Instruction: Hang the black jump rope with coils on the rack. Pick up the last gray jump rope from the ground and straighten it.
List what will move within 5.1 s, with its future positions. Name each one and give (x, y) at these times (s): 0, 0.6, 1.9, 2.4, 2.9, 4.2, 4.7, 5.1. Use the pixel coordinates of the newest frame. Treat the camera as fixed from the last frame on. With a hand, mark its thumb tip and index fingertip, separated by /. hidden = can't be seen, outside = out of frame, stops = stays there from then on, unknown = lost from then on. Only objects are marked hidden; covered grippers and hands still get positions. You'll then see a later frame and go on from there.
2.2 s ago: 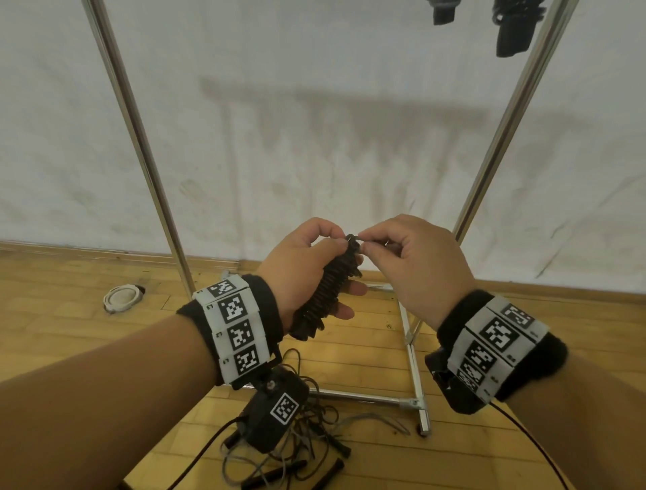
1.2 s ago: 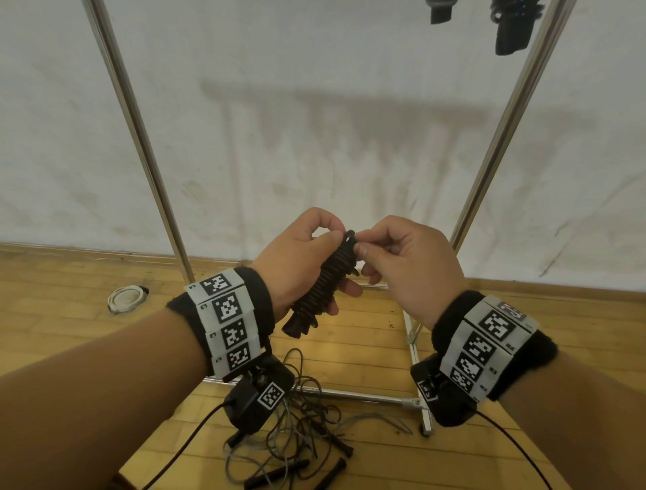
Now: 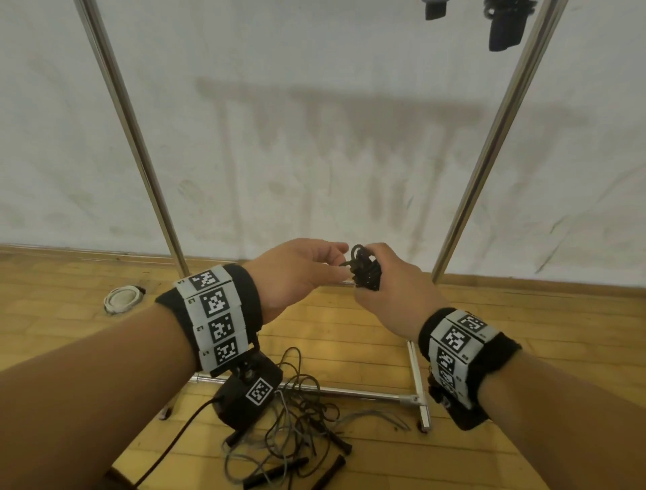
coiled black jump rope: (365, 269) (367, 277) (338, 317) (350, 225) outside hidden hidden hidden
dark brownish jump rope with black handles: (315, 424) (315, 424) (315, 424) (315, 424) (315, 424) (315, 424) (315, 424) (331, 360)
left hand: (344, 275)/(344, 281) (344, 287)/(340, 293) (356, 269)/(357, 274) (368, 146)/(368, 154) outside (323, 336)/(316, 342) (330, 469)/(319, 461) (334, 474)/(327, 473)
right hand: (355, 287)/(359, 256) (361, 296)/(367, 274) (368, 256)/(367, 274) (389, 135)/(388, 160) outside (343, 294)/(349, 303) (355, 409)/(355, 417) (355, 417)/(353, 426)

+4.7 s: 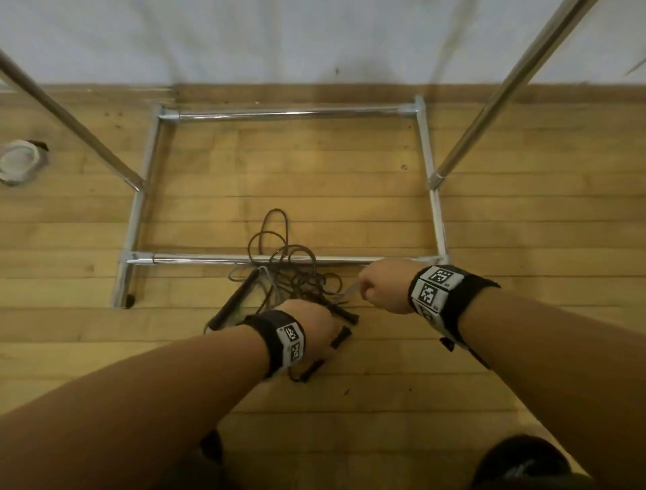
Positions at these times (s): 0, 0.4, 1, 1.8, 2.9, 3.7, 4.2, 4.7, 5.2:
dark brownish jump rope with black handles: (303, 283) (312, 297) (335, 129) outside outside (380, 201) outside (342, 157) (341, 201)
left hand: (337, 348)/(323, 336) (341, 350)/(332, 347) outside unknown
right hand: (366, 289)/(365, 295) (366, 295)/(362, 302) (385, 150)/(390, 207) unknown

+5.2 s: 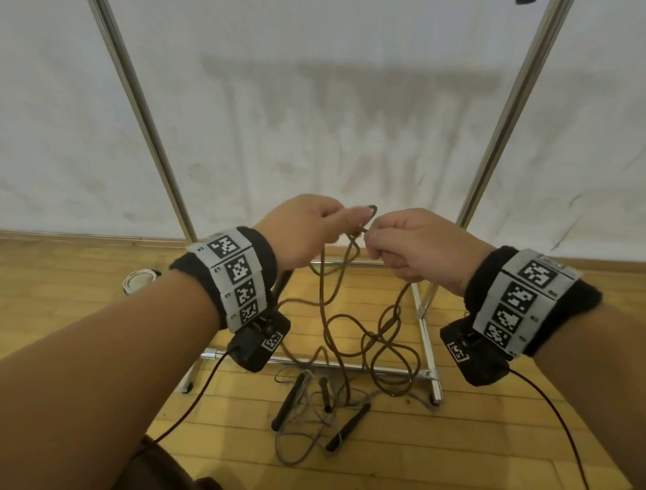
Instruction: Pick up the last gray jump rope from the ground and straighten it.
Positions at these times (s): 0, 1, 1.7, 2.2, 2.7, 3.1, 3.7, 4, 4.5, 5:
dark brownish jump rope with black handles: (348, 303) (374, 312) (369, 276) (368, 298) (313, 272) (324, 300) (303, 255) (294, 315) (330, 287) (360, 292)
left hand: (368, 207)/(357, 229) (372, 232)/(360, 255) (270, 206)/(256, 196) (377, 261)/(371, 266) (255, 141)/(264, 159) (351, 252)/(356, 234) (264, 175)/(275, 189) (292, 248)/(307, 234) (330, 244)/(351, 216) (306, 232)/(303, 248)
right hand: (368, 237)/(369, 256) (383, 242)/(387, 265) (410, 291)/(420, 311) (383, 242)/(379, 263) (414, 304)/(422, 319) (376, 271)/(394, 294) (408, 309)/(431, 338) (400, 284)/(407, 302) (336, 272)/(340, 226) (388, 268)/(395, 274)

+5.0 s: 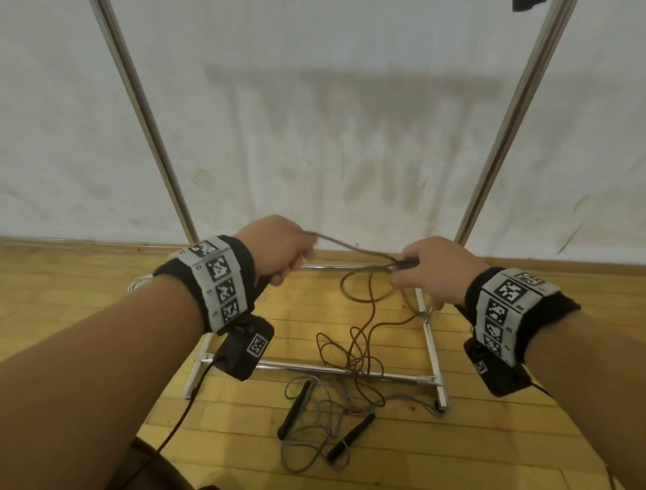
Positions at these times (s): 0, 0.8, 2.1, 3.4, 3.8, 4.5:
dark brownish jump rope with black handles: (363, 298) (347, 316) (378, 242) (376, 295) (354, 257) (385, 296)
left hand: (309, 238)/(307, 255) (365, 288)/(370, 280) (385, 226)/(392, 224) (340, 287)/(338, 288) (342, 283)/(335, 277) (367, 305)/(363, 300)
right hand: (391, 273)/(399, 280) (350, 236)/(354, 262) (372, 255)/(360, 224) (352, 259)/(359, 262) (380, 246)/(380, 262) (394, 250)/(393, 264)

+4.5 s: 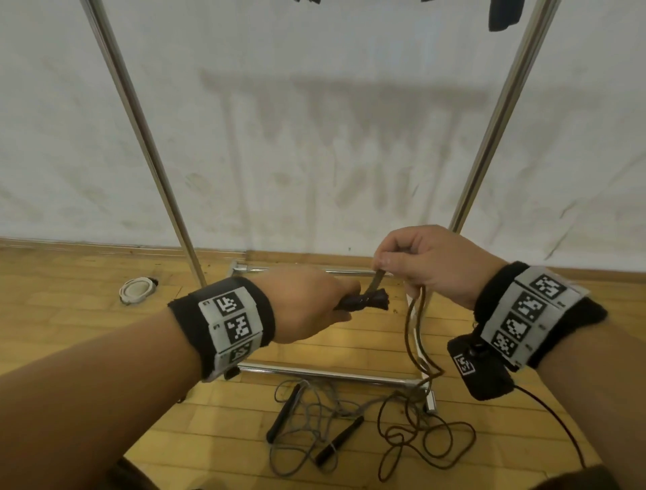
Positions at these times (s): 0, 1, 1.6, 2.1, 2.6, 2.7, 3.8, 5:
dark brownish jump rope with black handles: (368, 300) (370, 241) (397, 314) (354, 270) (369, 298) (371, 268) (373, 261) (350, 236)
left hand: (351, 310)/(348, 305) (366, 259)/(360, 265) (385, 316)/(367, 317) (332, 281)/(327, 293) (355, 286)/(356, 266) (350, 265)/(343, 206) (363, 296)/(379, 281) (350, 252)/(355, 246)
right hand: (377, 256)/(376, 270) (377, 249)/(374, 276) (383, 262)/(389, 278) (355, 305)/(365, 317) (357, 282)/(369, 302) (371, 255)/(383, 287) (384, 229)/(363, 257) (368, 236)/(365, 266)

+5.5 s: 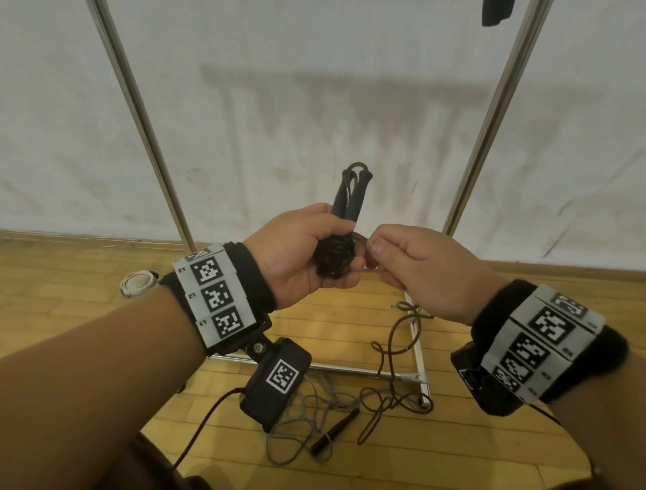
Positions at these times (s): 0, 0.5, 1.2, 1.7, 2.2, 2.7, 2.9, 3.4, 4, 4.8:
dark brownish jump rope with black handles: (341, 237) (332, 243) (329, 215) (336, 213) (343, 213) (332, 213) (330, 215) (340, 214) (348, 241) (382, 307)
left hand: (351, 228)/(351, 227) (362, 223)/(347, 234) (334, 191)/(333, 192) (330, 182)/(334, 188) (352, 206)/(348, 207) (342, 195)/(337, 202) (337, 200)/(334, 204) (355, 206)/(351, 210) (365, 235)/(362, 231) (353, 330)/(368, 290)
right hand: (371, 240)/(371, 269) (357, 258)/(357, 277) (349, 233)/(351, 229) (353, 233)/(355, 224) (377, 224)/(375, 220) (370, 228)/(367, 222) (368, 230)/(365, 223) (366, 236)/(364, 227) (395, 236)/(395, 257) (382, 292)/(376, 293)

